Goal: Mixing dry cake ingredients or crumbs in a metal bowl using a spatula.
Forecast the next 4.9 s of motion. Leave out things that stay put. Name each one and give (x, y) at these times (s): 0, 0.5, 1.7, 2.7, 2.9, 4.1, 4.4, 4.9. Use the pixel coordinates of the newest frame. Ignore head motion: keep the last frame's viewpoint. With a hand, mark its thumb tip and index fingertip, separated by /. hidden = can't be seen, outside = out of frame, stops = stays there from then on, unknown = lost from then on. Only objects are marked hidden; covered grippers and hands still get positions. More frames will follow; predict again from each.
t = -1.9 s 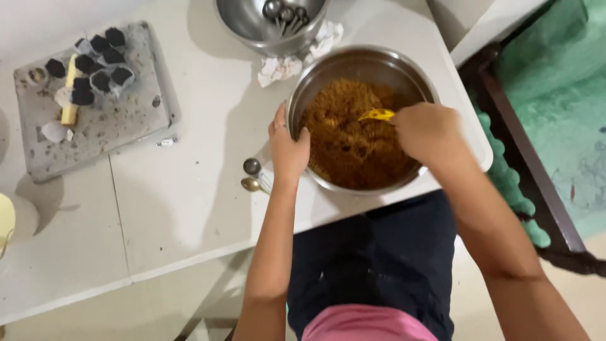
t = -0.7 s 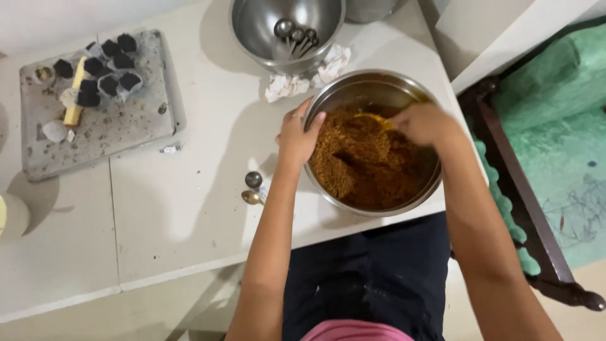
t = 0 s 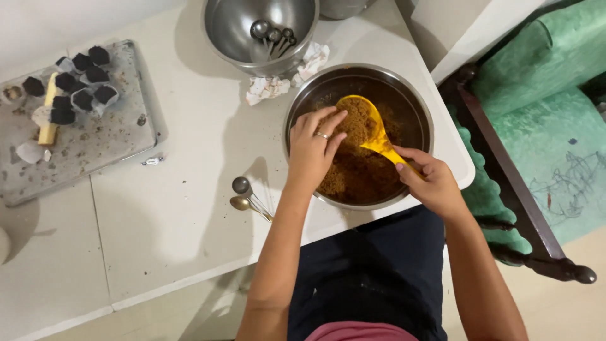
left hand: (344, 132)/(342, 110) (343, 134)/(343, 112) (338, 129)/(337, 118) (333, 126)/(331, 122) (335, 128)/(329, 124) (357, 142)/(356, 113) (361, 150)/(355, 115) (369, 160)/(360, 117)

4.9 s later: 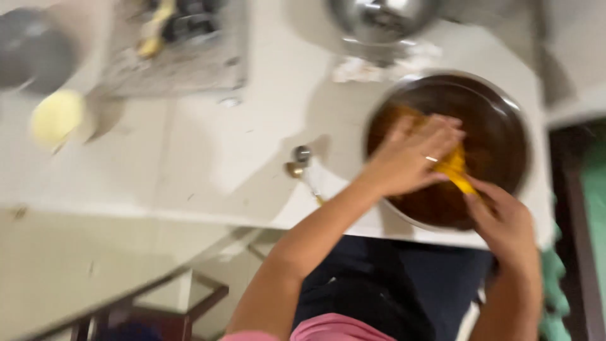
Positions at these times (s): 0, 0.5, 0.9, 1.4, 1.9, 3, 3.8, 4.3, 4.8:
yellow plastic spatula: (453, 169) (449, 172) (450, 162) (452, 166) (436, 165) (501, 131) (446, 157) (479, 148) (456, 182)
left hand: (445, 177)/(458, 130) (443, 168)/(443, 142) (442, 159)/(433, 145) (444, 160)/(439, 143) (429, 115)/(433, 88) (411, 99)/(419, 88) (382, 92)/(416, 62) (381, 98)/(405, 69) (392, 109)/(388, 84)
right hand: (470, 196)/(472, 181) (467, 192)/(465, 178) (470, 181)/(466, 165) (473, 185)/(469, 170) (454, 196)/(455, 180) (507, 189)/(518, 167) (459, 203)/(459, 180) (487, 197)/(487, 179) (475, 220)/(472, 201)

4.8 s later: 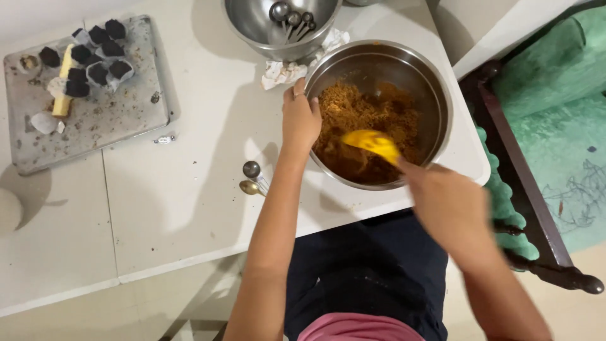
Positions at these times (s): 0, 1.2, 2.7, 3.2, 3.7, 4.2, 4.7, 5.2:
large steel bowl of brown crumbs: (376, 115) (349, 113) (375, 142) (374, 143) (377, 135) (375, 126) (374, 130) (372, 132)
yellow plastic spatula: (383, 149) (376, 171) (357, 186) (388, 142) (371, 133) (380, 162) (389, 127) (375, 112)
left hand: (311, 100)/(299, 78) (283, 113)/(272, 93) (316, 89)/(304, 93) (315, 91)/(309, 94) (312, 90)/(306, 88) (308, 91)/(304, 86) (304, 94)/(300, 88) (303, 97)/(300, 92)
right hand: (410, 177)/(402, 161) (381, 164)/(369, 119) (382, 201)/(378, 190) (438, 168)/(410, 148) (389, 154)/(396, 148) (404, 176)/(409, 179) (413, 141)/(400, 137) (395, 117)/(393, 120)

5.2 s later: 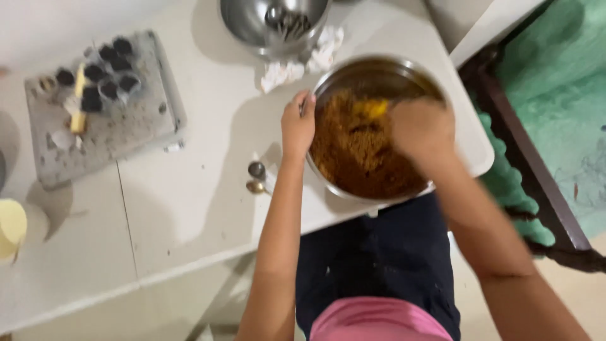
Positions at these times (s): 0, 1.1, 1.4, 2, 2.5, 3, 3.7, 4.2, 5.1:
large steel bowl of brown crumbs: (379, 129) (379, 119) (380, 124) (377, 120) (376, 129) (382, 127) (380, 130) (366, 136) (364, 126)
yellow plastic spatula: (380, 109) (362, 119) (379, 154) (368, 163) (398, 124) (383, 119) (387, 112) (366, 133) (390, 83)
left hand: (310, 100)/(307, 95) (312, 131)/(302, 119) (312, 133)/(302, 121) (309, 132)/(299, 116) (319, 155)/(299, 138) (311, 139)/(295, 115) (313, 89)/(312, 73) (300, 137)/(287, 129) (304, 134)/(282, 124)
right hand: (400, 113)/(398, 115) (385, 138)/(374, 124) (413, 183)/(391, 154) (395, 177)/(378, 158) (432, 146)/(413, 123) (417, 135)/(394, 122) (415, 137)/(402, 117) (390, 161)/(379, 139) (413, 107)/(405, 95)

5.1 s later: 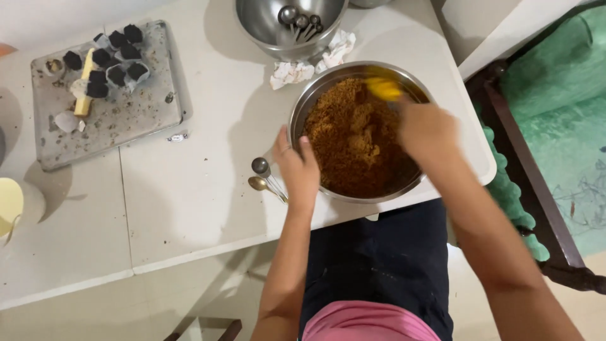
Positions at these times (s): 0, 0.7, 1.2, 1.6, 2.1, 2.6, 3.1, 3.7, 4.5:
large steel bowl of brown crumbs: (362, 132) (360, 128) (357, 128) (377, 135) (378, 131) (374, 130) (364, 128) (353, 121) (381, 141)
yellow plastic spatula: (389, 91) (381, 138) (395, 96) (359, 129) (383, 115) (403, 107) (366, 118) (353, 118) (415, 103)
left hand: (302, 136)/(281, 125) (292, 123)/(283, 113) (291, 120)/(286, 108) (311, 101)/(312, 91) (316, 117)/(305, 104) (303, 115)/(284, 99) (325, 139)/(304, 118) (305, 127)/(276, 108) (323, 151)/(296, 135)
right hand: (411, 116)/(404, 104) (406, 155)/(395, 150) (424, 120)/(410, 101) (386, 147)/(375, 133) (400, 145)/(393, 119) (427, 132)/(421, 113) (390, 136)/(375, 122) (375, 134)/(363, 123) (441, 127)/(429, 110)

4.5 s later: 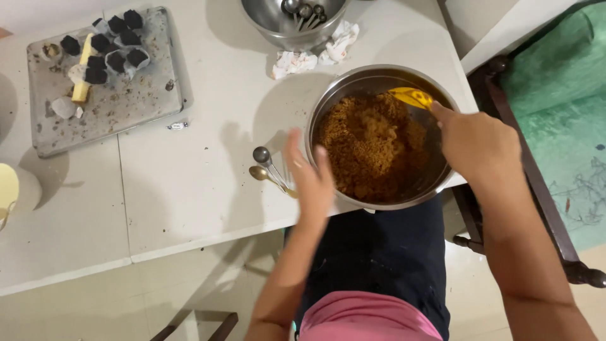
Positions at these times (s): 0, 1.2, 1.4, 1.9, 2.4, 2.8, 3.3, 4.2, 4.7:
large steel bowl of brown crumbs: (383, 137) (373, 138) (381, 138) (383, 141) (380, 129) stops
yellow plastic spatula: (419, 99) (412, 91) (378, 122) (390, 118) (373, 159) (374, 136) (368, 142) (376, 172) (367, 147)
left hand: (322, 146)/(294, 129) (341, 139)/(315, 104) (340, 118)/(320, 83) (323, 138)/(297, 120) (324, 116)/(299, 92) (326, 121)/(304, 95) (324, 117)/(304, 94) (323, 122)/(308, 101) (324, 143)/(320, 122)
right hand: (444, 124)/(432, 106) (430, 121)/(421, 112) (401, 144)/(389, 128) (408, 139)/(400, 125) (393, 175)/(388, 164) (403, 149)/(387, 141) (394, 148)/(376, 146) (403, 179)/(391, 171) (394, 149)/(385, 149)

